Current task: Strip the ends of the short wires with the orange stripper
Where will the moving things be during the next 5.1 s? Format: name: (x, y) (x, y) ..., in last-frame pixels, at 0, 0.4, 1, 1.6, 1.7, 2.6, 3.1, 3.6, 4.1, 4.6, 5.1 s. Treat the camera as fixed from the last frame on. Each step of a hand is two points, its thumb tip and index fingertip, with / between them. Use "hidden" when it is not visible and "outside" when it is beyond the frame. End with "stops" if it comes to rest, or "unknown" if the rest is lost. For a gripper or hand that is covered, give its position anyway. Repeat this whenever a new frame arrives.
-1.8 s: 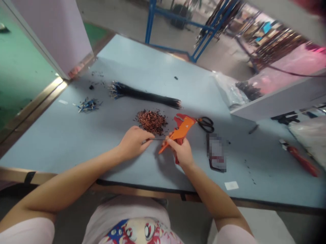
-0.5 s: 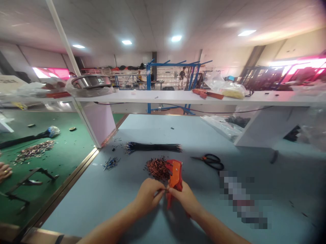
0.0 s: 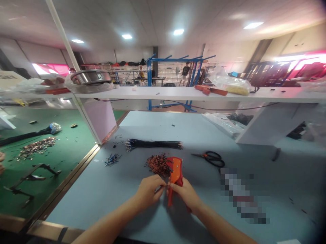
orange wire stripper: (175, 176) (174, 177) (174, 177) (173, 178) (174, 178) (176, 174) (171, 182) (172, 181) (170, 181) stops
short black wire: (158, 188) (158, 189) (156, 186) (156, 191) (156, 192) (149, 178) (146, 176) stops
left hand: (163, 188)/(166, 189) (163, 187)/(165, 189) (162, 189)/(166, 188) (165, 191)/(168, 191) (165, 191)/(168, 191) (157, 178)/(159, 179) (153, 173)/(155, 174) (154, 173)/(156, 173) (152, 168)/(153, 168) (152, 170)/(154, 170) (155, 172)/(156, 172)
right hand: (168, 183)/(170, 180) (168, 185)/(169, 181) (167, 184)/(169, 181) (167, 185)/(168, 183) (167, 185)/(168, 182) (170, 181)/(172, 178) (166, 192)/(167, 187) (166, 191)/(168, 187) (166, 194)/(166, 189) (166, 195)/(165, 190) (165, 193)/(166, 193)

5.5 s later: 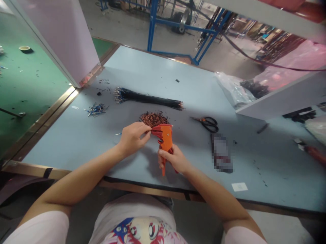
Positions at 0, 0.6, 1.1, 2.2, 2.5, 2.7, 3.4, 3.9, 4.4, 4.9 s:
orange wire stripper: (166, 142) (170, 138) (168, 141) (167, 142) (168, 141) (172, 137) (176, 135) (168, 140) (167, 142) (169, 140)
short black wire: (140, 132) (136, 129) (140, 129) (140, 133) (141, 133) (138, 131) (147, 141) (141, 130) (144, 133) (144, 133)
left hand: (150, 132)/(151, 132) (145, 126)/(147, 125) (149, 130)/(151, 130) (150, 132)/(151, 134) (150, 132)/(151, 134) (148, 130)/(150, 129) (158, 146)/(161, 145) (149, 128)/(149, 128) (151, 132)/(153, 132) (151, 133)/(152, 134)
right hand: (159, 152)/(162, 154) (168, 146)/(164, 144) (164, 153)/(161, 149) (160, 153)/(163, 158) (161, 151)/(165, 156) (168, 146)/(165, 144) (165, 145)/(167, 142) (162, 153)/(161, 148) (161, 154)/(160, 152) (162, 150)/(167, 156)

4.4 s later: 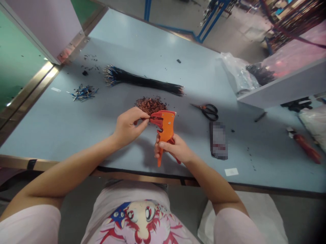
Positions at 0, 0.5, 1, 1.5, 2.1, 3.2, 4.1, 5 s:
orange wire stripper: (167, 131) (169, 129) (169, 128) (166, 125) (147, 146) (147, 146) (165, 127) (167, 130)
short black wire: (139, 121) (140, 121) (135, 118) (120, 104) (141, 122) (125, 106) (134, 114) (138, 118)
left hand: (147, 120)/(149, 120) (147, 121)/(149, 122) (143, 116)/(145, 117) (131, 103)/(131, 105) (150, 128)/(153, 128) (136, 104)/(136, 104) (144, 114)/(144, 114) (147, 119)/(149, 119)
right hand: (159, 144)/(158, 142) (160, 139)/(165, 146) (165, 139)/(160, 136) (163, 136)/(163, 128) (164, 134)/(164, 125) (149, 152)/(149, 139) (167, 138)/(158, 131) (167, 136)/(158, 137)

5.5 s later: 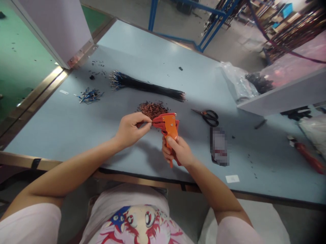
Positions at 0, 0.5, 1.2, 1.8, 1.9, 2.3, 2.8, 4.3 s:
orange wire stripper: (171, 132) (171, 130) (151, 144) (155, 145) stops
short black wire: (142, 123) (136, 118) (127, 110) (149, 136) (149, 136) (149, 139) (141, 123) (135, 119)
left hand: (150, 123)/(152, 124) (145, 117)/(147, 118) (138, 109)/(139, 111) (152, 137)/(154, 140) (152, 137)/(153, 140) (154, 143)/(152, 147) (149, 122)/(151, 122) (143, 119)/(147, 119)
right hand: (167, 137)/(165, 144) (176, 133)/(165, 134) (152, 151)/(155, 139) (167, 138)/(161, 136) (165, 139)/(161, 138) (167, 140)/(165, 142) (175, 130)/(170, 128) (172, 132)/(170, 127)

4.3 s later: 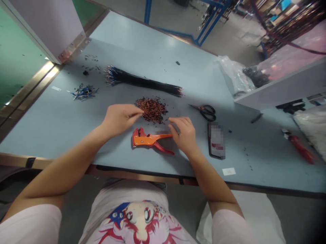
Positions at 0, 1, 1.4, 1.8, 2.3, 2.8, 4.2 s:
orange wire stripper: (151, 140) (168, 121) (169, 123) (169, 125) (170, 126) (170, 126) (138, 149)
short black wire: (131, 115) (141, 118) (146, 124) (147, 126) (148, 128) (149, 128) (114, 97)
left hand: (139, 115)/(143, 114) (151, 118)/(151, 119) (154, 125)/(157, 125) (157, 128)/(159, 126) (158, 130)/(160, 129) (157, 130)/(159, 130) (115, 98)/(115, 98)
right hand: (169, 127)/(167, 122) (172, 124)/(160, 128) (171, 129)/(162, 134) (170, 130)/(162, 138) (171, 131)/(164, 138) (171, 131)/(165, 140) (141, 153)/(143, 140)

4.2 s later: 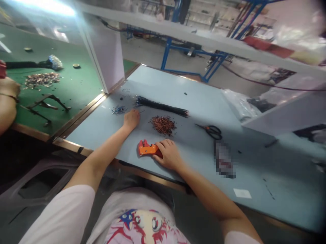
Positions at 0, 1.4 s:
short black wire: (138, 114) (129, 134)
left hand: (139, 114)/(138, 115) (129, 135)/(128, 136)

